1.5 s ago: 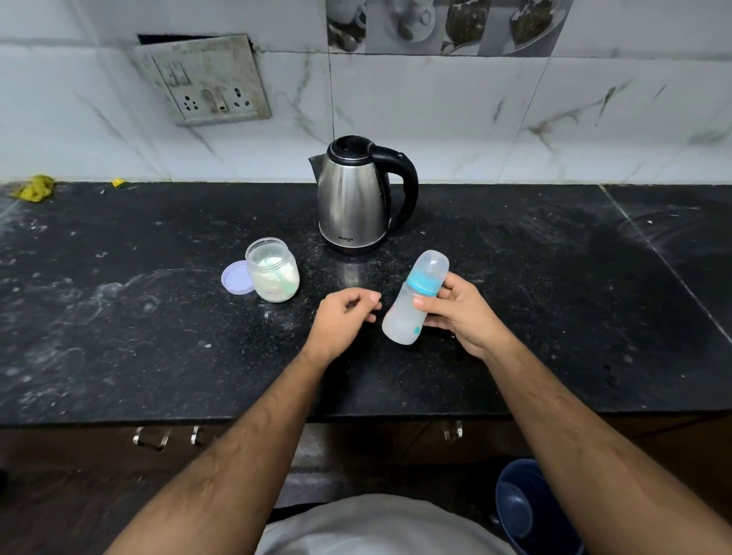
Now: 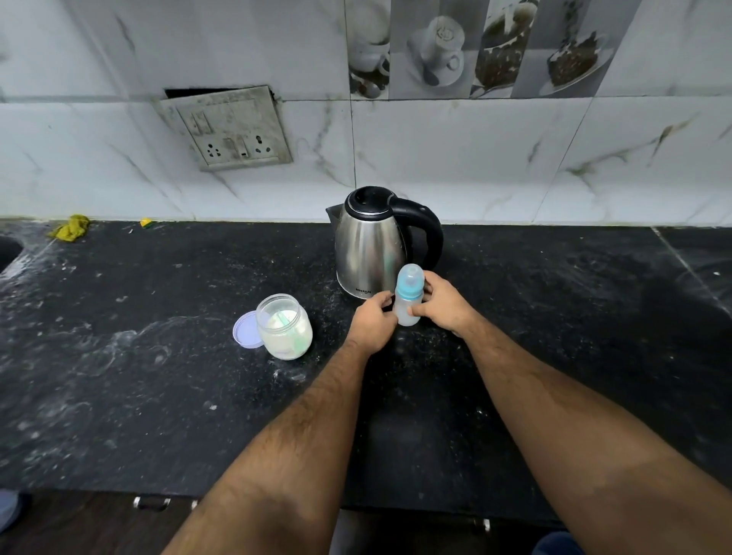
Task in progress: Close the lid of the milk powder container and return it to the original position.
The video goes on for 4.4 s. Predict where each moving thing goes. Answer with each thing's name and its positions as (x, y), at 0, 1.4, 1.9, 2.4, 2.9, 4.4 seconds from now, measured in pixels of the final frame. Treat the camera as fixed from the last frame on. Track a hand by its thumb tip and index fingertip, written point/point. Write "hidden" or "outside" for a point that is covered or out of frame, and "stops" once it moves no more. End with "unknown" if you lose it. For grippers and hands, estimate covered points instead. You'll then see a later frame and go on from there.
clear milk powder jar: (284, 327) (284, 327) (283, 327) (320, 328) (342, 324) (324, 328)
round lavender jar lid: (250, 330) (250, 330) (258, 327) (272, 302) (338, 273) (324, 283)
left hand: (398, 317)/(396, 297) (239, 341)/(236, 313) (262, 349)/(262, 300) (280, 291)/(281, 281) (339, 278)/(333, 251) (337, 276)/(340, 271)
right hand: (409, 318)/(410, 279) (263, 357)/(313, 300) (262, 353)/(293, 308) (299, 343)/(331, 307) (320, 329)/(348, 298) (290, 327)/(321, 305)

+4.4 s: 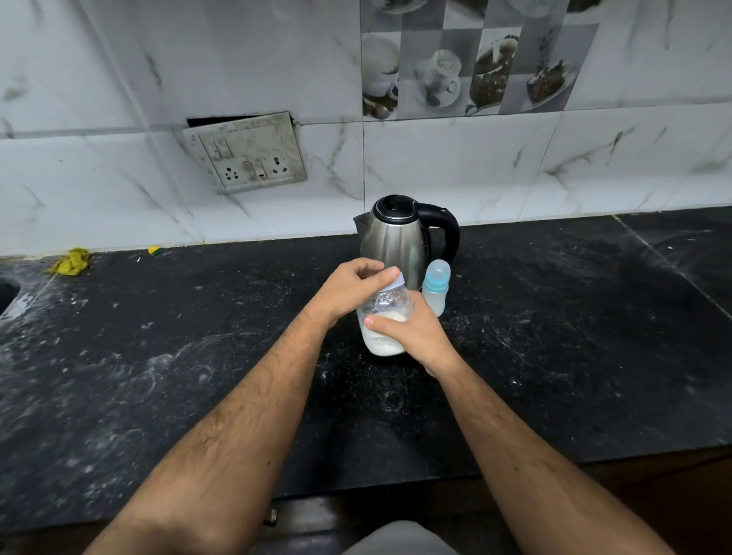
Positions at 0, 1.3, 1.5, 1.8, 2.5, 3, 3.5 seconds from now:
clear milk powder jar: (385, 319) (385, 326) (385, 328) (388, 338) (381, 325) (381, 306) (381, 308)
round lavender jar lid: (382, 279) (386, 284) (382, 291) (386, 302) (382, 299) (379, 286) (380, 288)
left hand: (399, 270)/(389, 268) (411, 285)/(401, 272) (390, 265)/(379, 260) (361, 307)/(381, 322) (362, 302)/(377, 307) (365, 292)/(374, 293) (365, 287)/(371, 291)
right hand: (361, 320)/(377, 300) (369, 331)/(385, 298) (367, 335)/(386, 303) (374, 341)/(394, 313) (397, 312)/(393, 310) (394, 298)/(391, 288) (396, 300)/(399, 288)

